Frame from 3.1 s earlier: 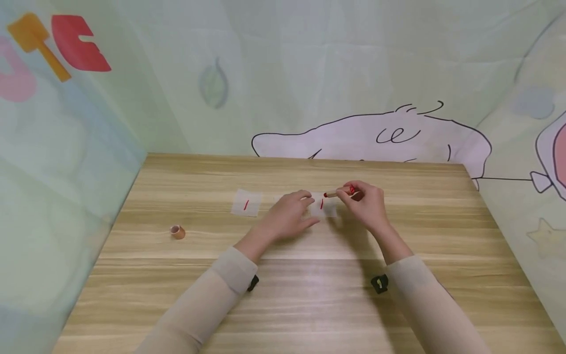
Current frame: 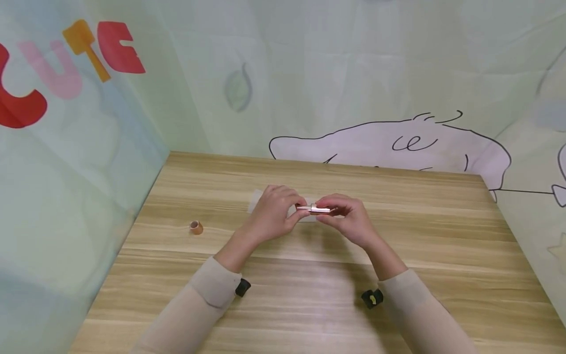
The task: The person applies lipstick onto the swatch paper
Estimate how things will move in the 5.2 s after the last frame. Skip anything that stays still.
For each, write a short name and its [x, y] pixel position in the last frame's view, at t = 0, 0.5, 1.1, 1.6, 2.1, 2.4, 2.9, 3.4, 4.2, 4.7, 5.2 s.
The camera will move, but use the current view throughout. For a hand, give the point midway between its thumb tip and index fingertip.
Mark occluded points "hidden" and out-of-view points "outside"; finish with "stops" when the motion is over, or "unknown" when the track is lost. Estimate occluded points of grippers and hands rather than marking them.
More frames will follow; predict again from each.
rose-gold lipstick tube: [318, 209] [317, 209] [321, 205] [324, 205] [326, 204] [327, 205] [328, 204] [329, 203] [325, 205] stops
rose-gold lipstick cap: [195, 227] [195, 227] [195, 227] [195, 227] [195, 227] [196, 224] [214, 214] [237, 209] [275, 210] [282, 208] [287, 209]
left hand: [297, 210] [296, 208] [249, 205] [210, 214] [196, 223] [195, 228] [211, 216] [235, 211] [269, 215] [276, 214] [280, 214]
right hand: [306, 211] [307, 212] [311, 207] [313, 205] [315, 206] [316, 206] [317, 205] [318, 204] [314, 206] stops

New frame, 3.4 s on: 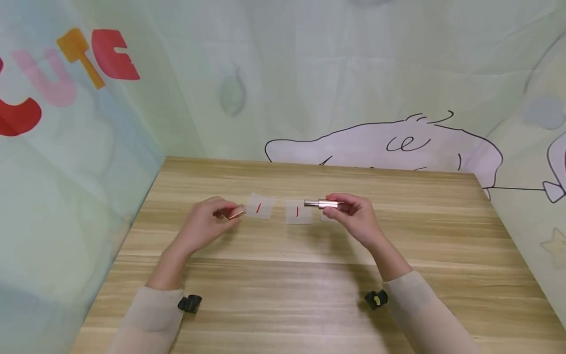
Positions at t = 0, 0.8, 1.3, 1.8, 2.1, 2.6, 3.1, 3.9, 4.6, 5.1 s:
rose-gold lipstick tube: [325, 205] [321, 206] [321, 207] [318, 208] [318, 209] [315, 211] [313, 213] [313, 214] [316, 216] [322, 213]
rose-gold lipstick cap: [233, 212] [271, 212] [277, 210] [282, 211] [283, 212] [285, 214] [290, 215] [294, 215] [306, 209] [320, 205]
left hand: [231, 214] [265, 217] [272, 216] [276, 216] [276, 219] [279, 220] [282, 222] [286, 221] [299, 214] [314, 210]
right hand: [314, 205] [310, 207] [310, 208] [308, 209] [307, 211] [304, 213] [300, 214] [298, 216] [301, 218] [308, 216]

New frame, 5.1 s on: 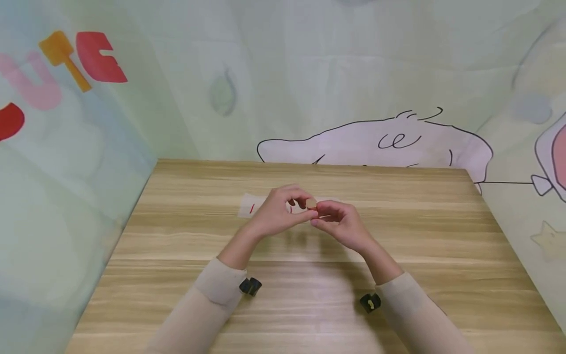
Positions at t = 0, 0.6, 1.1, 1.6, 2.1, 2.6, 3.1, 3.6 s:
rose-gold lipstick tube: [314, 212] [332, 210] [345, 209] [350, 210] stops
rose-gold lipstick cap: [311, 205] [332, 203] [346, 203] [351, 203] stops
left hand: [306, 210] [323, 207] [336, 207] [341, 207] [341, 207] [342, 207] [334, 203] [316, 202]
right hand: [300, 215] [315, 212] [329, 212] [334, 211] [334, 210] [335, 211] [334, 209] [333, 203]

